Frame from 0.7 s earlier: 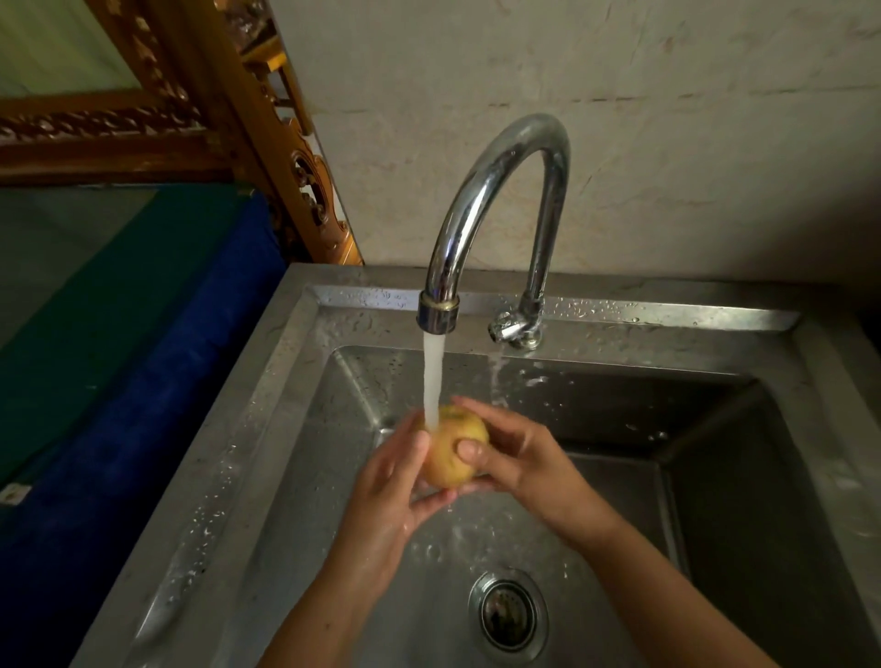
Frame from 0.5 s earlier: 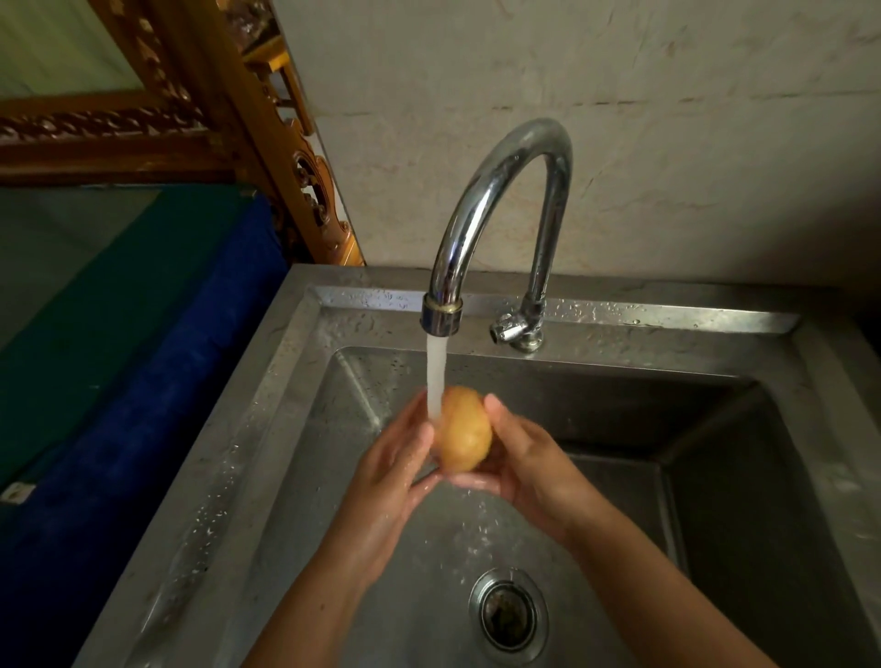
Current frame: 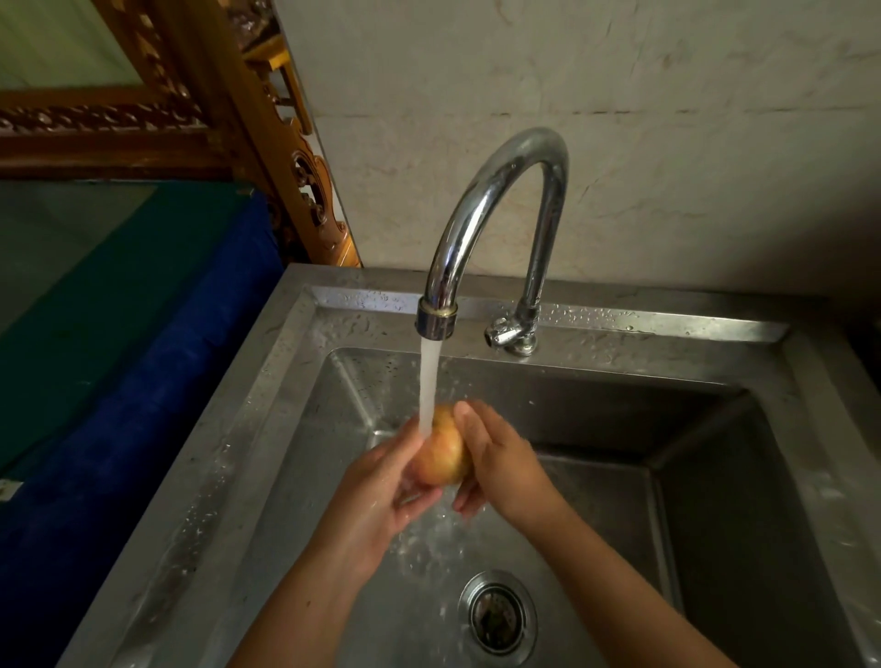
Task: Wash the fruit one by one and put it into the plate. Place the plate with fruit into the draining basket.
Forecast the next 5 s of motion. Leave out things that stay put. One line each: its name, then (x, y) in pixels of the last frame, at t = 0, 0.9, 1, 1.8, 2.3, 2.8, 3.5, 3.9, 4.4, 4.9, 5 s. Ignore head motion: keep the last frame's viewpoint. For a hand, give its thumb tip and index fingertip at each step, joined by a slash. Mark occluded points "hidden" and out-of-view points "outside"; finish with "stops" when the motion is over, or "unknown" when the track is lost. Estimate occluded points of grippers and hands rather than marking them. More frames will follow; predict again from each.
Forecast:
red-yellow apple: (440, 448) (424, 449) (424, 454) outside hidden hidden hidden hidden hidden hidden hidden
left hand: (422, 429)/(438, 424) (406, 447)/(417, 438) (408, 451)/(410, 436) unknown
right hand: (450, 405)/(436, 418) (525, 410)/(509, 346) (509, 417)/(517, 358) unknown

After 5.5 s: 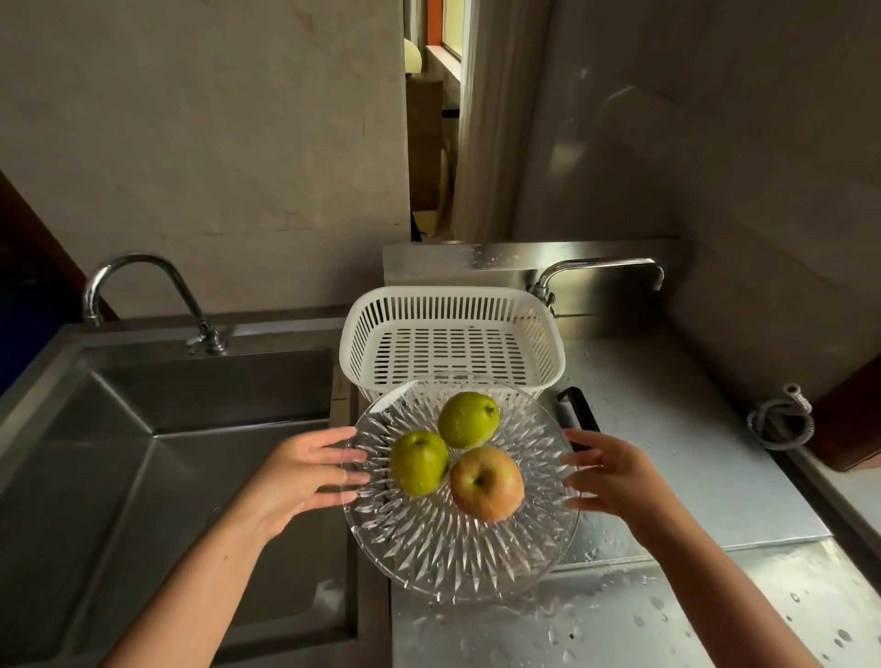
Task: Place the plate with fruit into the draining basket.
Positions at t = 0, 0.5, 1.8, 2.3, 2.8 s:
red-yellow apple: (486, 483) (472, 367) (466, 343) stops
clear glass plate: (463, 492) (452, 375) (451, 346) stops
green pear: (468, 420) (459, 323) (454, 311) stops
green pear: (418, 461) (416, 351) (422, 331) stops
left hand: (350, 477)/(358, 429) (356, 369)/(361, 333) (378, 346)/(380, 323) (380, 347)/(379, 324) (375, 312)/(369, 296)
right hand: (571, 485)/(561, 434) (545, 377)/(537, 340) (524, 347)/(516, 321) (523, 350)/(516, 322) (529, 332)/(529, 311)

